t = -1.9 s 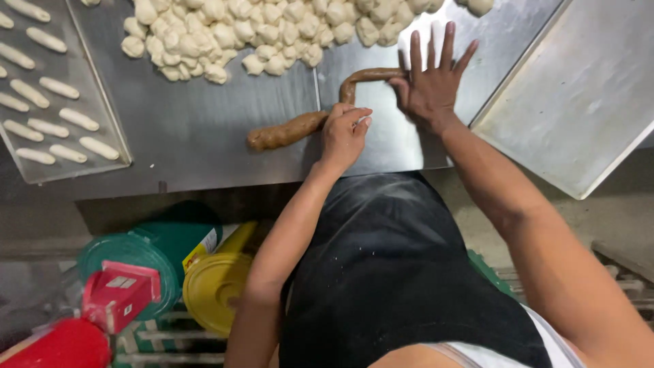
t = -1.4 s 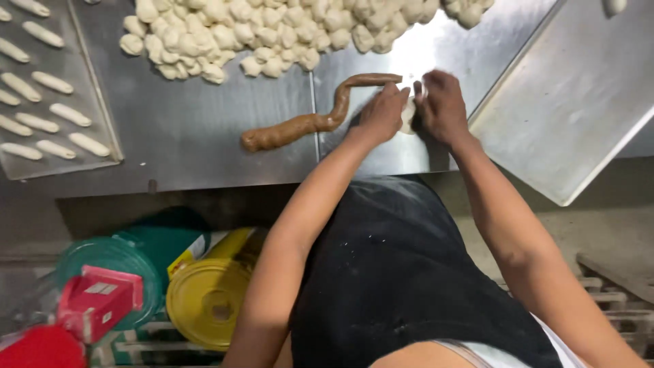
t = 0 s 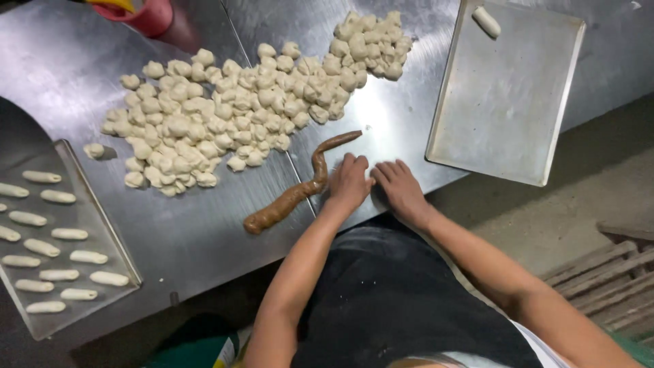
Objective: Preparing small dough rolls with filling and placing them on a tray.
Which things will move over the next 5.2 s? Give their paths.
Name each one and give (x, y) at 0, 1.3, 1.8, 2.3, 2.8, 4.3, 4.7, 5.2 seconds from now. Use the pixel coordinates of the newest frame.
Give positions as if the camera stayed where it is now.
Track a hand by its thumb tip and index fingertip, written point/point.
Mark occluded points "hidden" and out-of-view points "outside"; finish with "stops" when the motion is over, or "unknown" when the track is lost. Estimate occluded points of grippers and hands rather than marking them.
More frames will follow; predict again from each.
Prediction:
filled white dough roll: (374, 179) (474, 104) (548, 27) (561, 30) stops
filled white dough roll: hidden hidden hidden hidden (297, 99) (406, 175) (401, 164) (388, 175)
left hand: (370, 181)/(364, 166) (282, 200)/(279, 199) (338, 195)/(334, 194) (372, 65)/(373, 51) (321, 107)/(304, 100) (410, 170)/(408, 162) (402, 163)/(396, 158) (383, 175)/(383, 174)
right hand: (382, 188)/(376, 170) (484, 106)/(472, 96) (555, 38)/(558, 27) (495, 136)/(497, 117) (380, 149)/(376, 142) (415, 170)/(418, 164) (413, 164)/(410, 157) (392, 169)/(394, 166)

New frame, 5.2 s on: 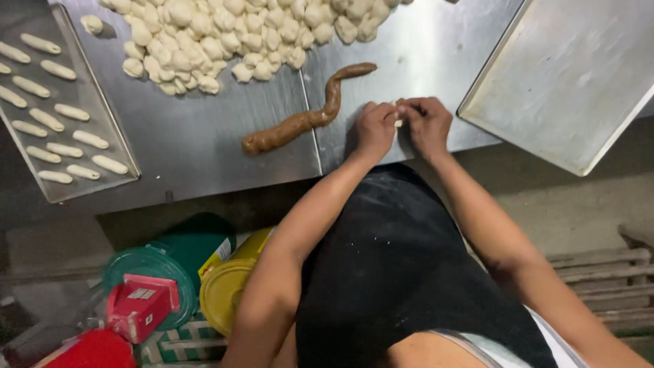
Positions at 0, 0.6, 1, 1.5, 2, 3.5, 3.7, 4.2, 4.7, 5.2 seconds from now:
filled white dough roll: (399, 114) (423, 109) (402, 111) (401, 105) (406, 109) (401, 126) (420, 138) (422, 99) (460, 116) (643, 57)
left hand: (394, 114)/(393, 112) (366, 142)/(365, 134) (389, 108)/(397, 102) (401, 102)/(399, 85) (402, 105)/(396, 96) (400, 130)/(400, 114) (368, 140)/(359, 126) (308, 130)/(301, 127) (328, 117)/(325, 115) (358, 136)/(355, 135)
right hand: (404, 107)/(407, 104) (396, 74)/(420, 36) (411, 86)/(416, 64) (408, 103)/(415, 91) (409, 114)/(420, 106) (410, 137)/(405, 113) (400, 151)/(415, 120) (398, 105)/(433, 70) (474, 112)/(466, 101) (640, 63)/(646, 50)

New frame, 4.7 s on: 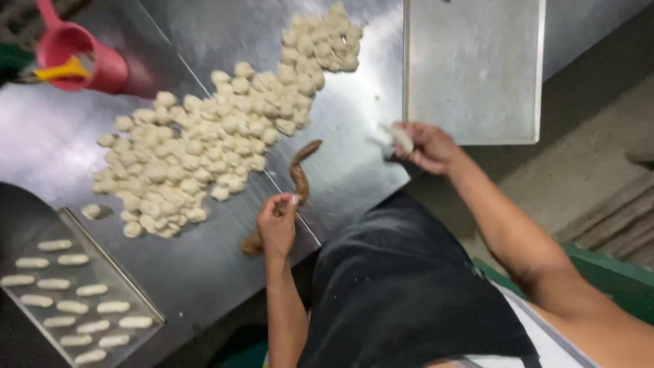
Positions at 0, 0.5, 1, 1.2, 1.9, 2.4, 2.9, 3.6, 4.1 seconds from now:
filled white dough roll: (400, 138) (509, 25) outside outside outside outside hidden hidden hidden
small white dough piece: hidden hidden hidden hidden hidden (275, 191) (278, 299) (282, 217) (340, 172)
mostly empty metal baking tray: (473, 56) (473, 56) (473, 56) (490, 47) (472, 48) stops
small piece of brown filling: hidden hidden hidden hidden hidden hidden (296, 172) (310, 208) (337, 168)
left hand: (293, 197)/(291, 197) (325, 199)/(323, 199) (403, 153)/(394, 148) (424, 129)/(415, 133) (324, 58)/(322, 46) (278, 193)/(266, 193) (274, 304)/(270, 298) (289, 223)/(282, 211) (341, 171)/(332, 163)
right hand: (407, 131)/(397, 125) (508, 31)/(506, 20) outside (549, 63)/(573, 66) (543, 81)/(552, 71) (363, 138)/(360, 132) (299, 177)/(293, 175) (315, 216)/(306, 207) (340, 170)/(338, 165)

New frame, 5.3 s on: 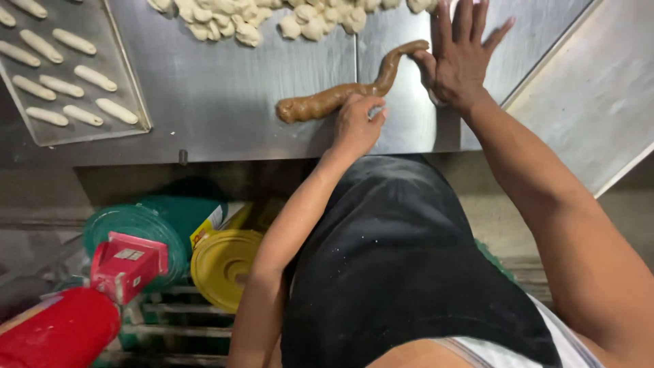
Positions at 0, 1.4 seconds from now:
small white dough piece: (446, 90) (416, 99)
left hand: (386, 112)/(383, 102) (409, 102)/(412, 87)
right hand: (419, 51)/(447, 5) (417, 103)/(421, 92)

